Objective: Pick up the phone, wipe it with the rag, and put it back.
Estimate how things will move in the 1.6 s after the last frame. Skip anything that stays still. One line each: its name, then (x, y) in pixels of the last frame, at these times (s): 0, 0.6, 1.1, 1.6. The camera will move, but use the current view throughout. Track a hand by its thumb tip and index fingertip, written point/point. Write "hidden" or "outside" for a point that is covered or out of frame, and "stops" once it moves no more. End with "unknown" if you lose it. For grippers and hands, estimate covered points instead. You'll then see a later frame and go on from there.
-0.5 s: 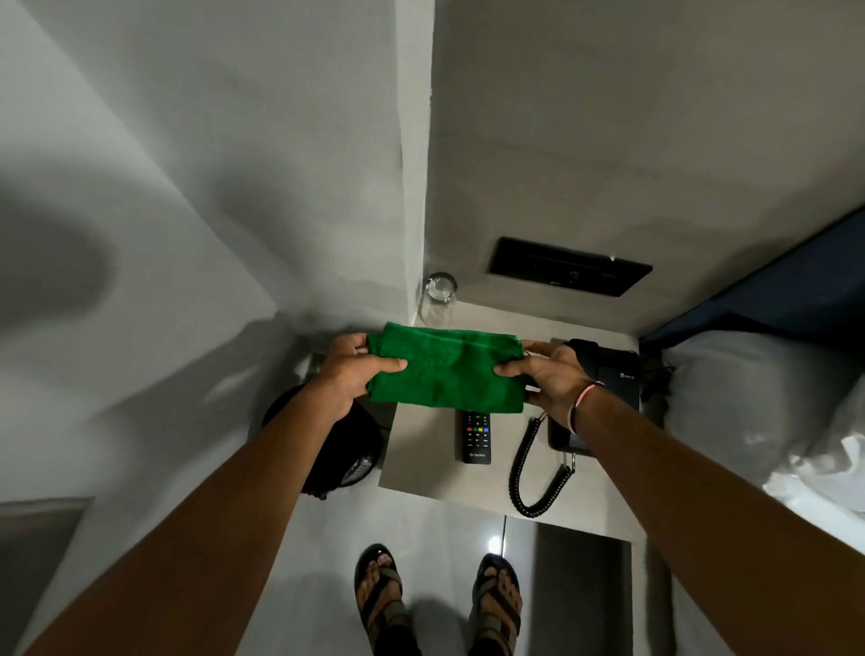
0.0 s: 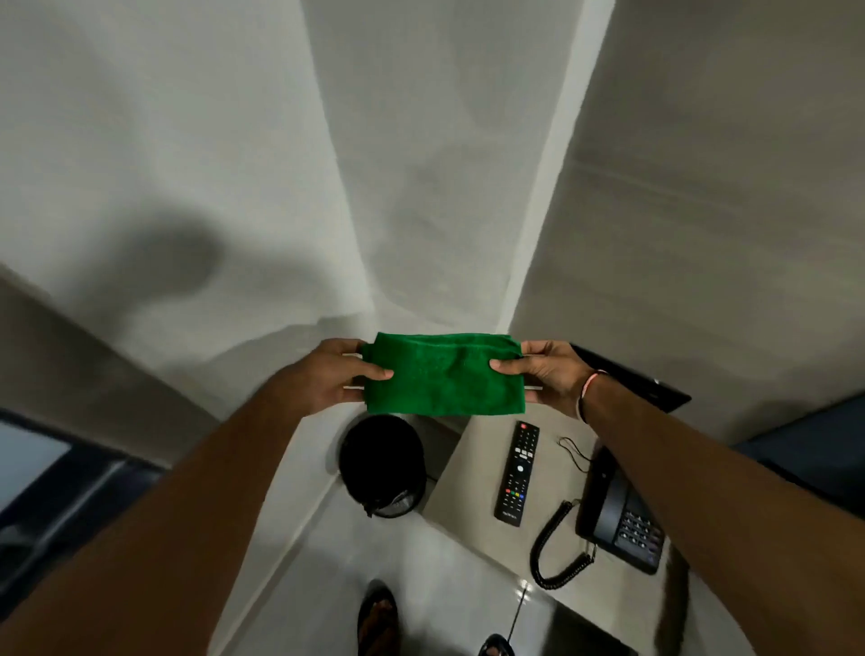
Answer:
green folded rag: (443, 375) (134, 513) (22, 585) (50, 570)
left hand: (389, 382)/(390, 363) (12, 597)/(39, 557) outside outside
right hand: (492, 371)/(498, 357) (207, 455)/(206, 436) (88, 512)/(102, 496) (117, 504)/(122, 496)

